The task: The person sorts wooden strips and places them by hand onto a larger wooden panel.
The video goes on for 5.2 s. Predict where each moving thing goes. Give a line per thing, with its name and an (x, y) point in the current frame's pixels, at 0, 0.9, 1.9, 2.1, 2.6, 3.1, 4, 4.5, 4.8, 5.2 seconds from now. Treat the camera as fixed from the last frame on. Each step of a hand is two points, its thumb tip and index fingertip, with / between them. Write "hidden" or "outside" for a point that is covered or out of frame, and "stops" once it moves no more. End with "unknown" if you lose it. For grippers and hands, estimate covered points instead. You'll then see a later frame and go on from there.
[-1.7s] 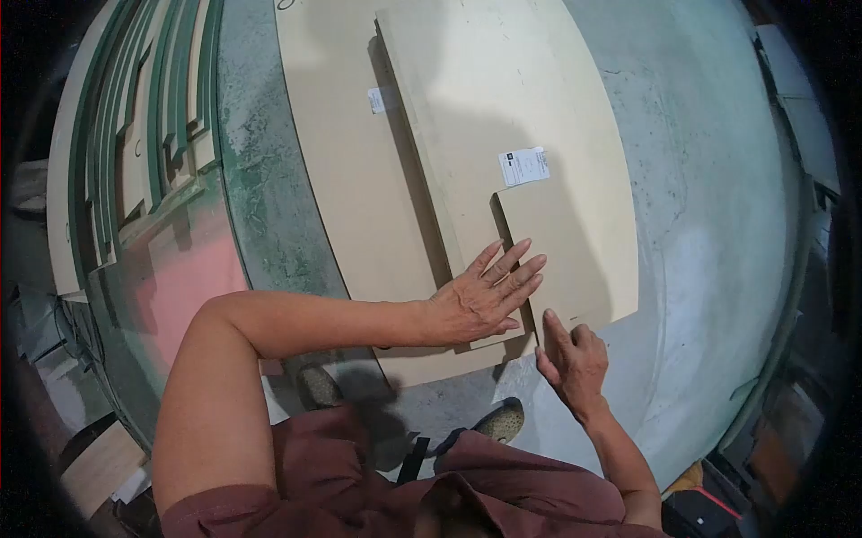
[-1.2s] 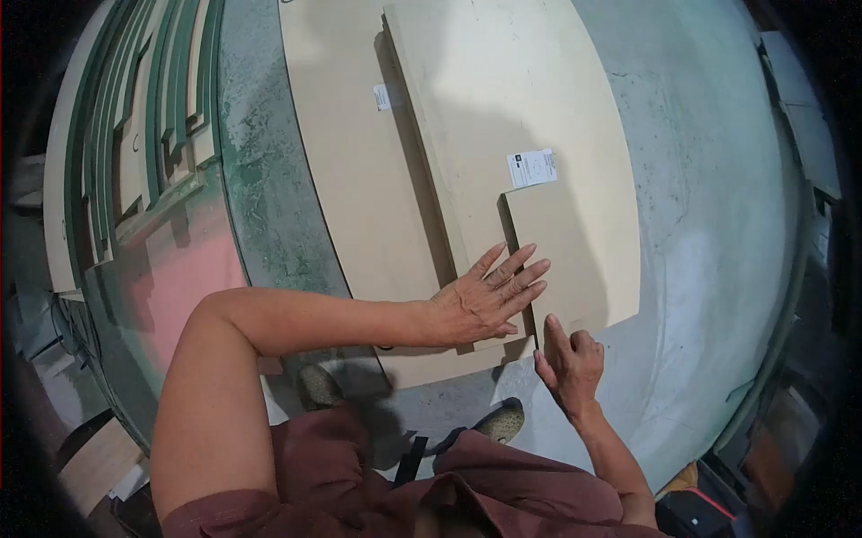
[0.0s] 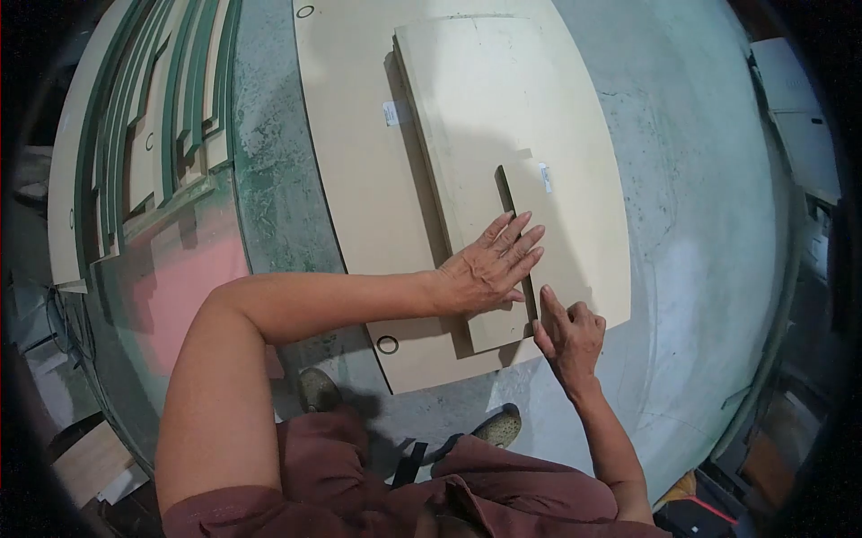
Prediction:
small beige wooden strip: (544, 235) (539, 151) (569, 262) (572, 205) (569, 63) (611, 186) (545, 121) (555, 96) (534, 246) (489, 234)
left hand: (517, 304)/(536, 250) (538, 178)/(532, 138) (552, 300)/(571, 252) (563, 242)/(574, 192) (587, 87)/(559, 52) (593, 233)/(608, 171) (548, 146)/(541, 95) (571, 109)/(549, 66) (522, 287)/(541, 226) (475, 282)/(502, 227)
right hand: (539, 328)/(547, 290) (541, 223)/(547, 183) (582, 321)/(596, 291) (590, 268)/(600, 233) (572, 114)/(577, 93) (603, 253)/(615, 218) (558, 177)/(563, 142) (554, 142)/(566, 111) (541, 319)/(549, 283) (502, 296)/(508, 264)

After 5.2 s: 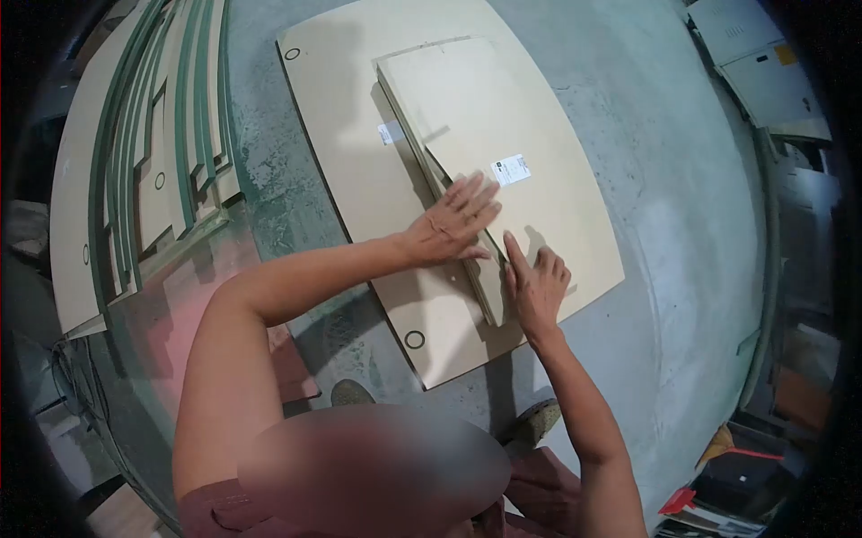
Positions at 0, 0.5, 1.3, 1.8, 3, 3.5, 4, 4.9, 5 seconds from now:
small beige wooden strip: (489, 215) (490, 87) (493, 240) (452, 113) (414, 101) (435, 112) (527, 259) (477, 166) (471, 143)
left hand: (485, 258)/(499, 207) (507, 103)/(495, 71) (476, 306)/(492, 251) (455, 132)/(449, 96) (419, 110)/(409, 79) (447, 125)/(430, 87) (492, 311)/(491, 258) (482, 222)/(463, 174) (490, 213)/(468, 169)
right hand: (510, 268)/(509, 236) (500, 123)/(504, 103) (501, 313)/(502, 280) (458, 162)/(457, 130) (422, 143)/(421, 109) (447, 154)/(447, 126) (569, 271)/(547, 263) (536, 197)/(519, 181) (530, 183)/(513, 165)

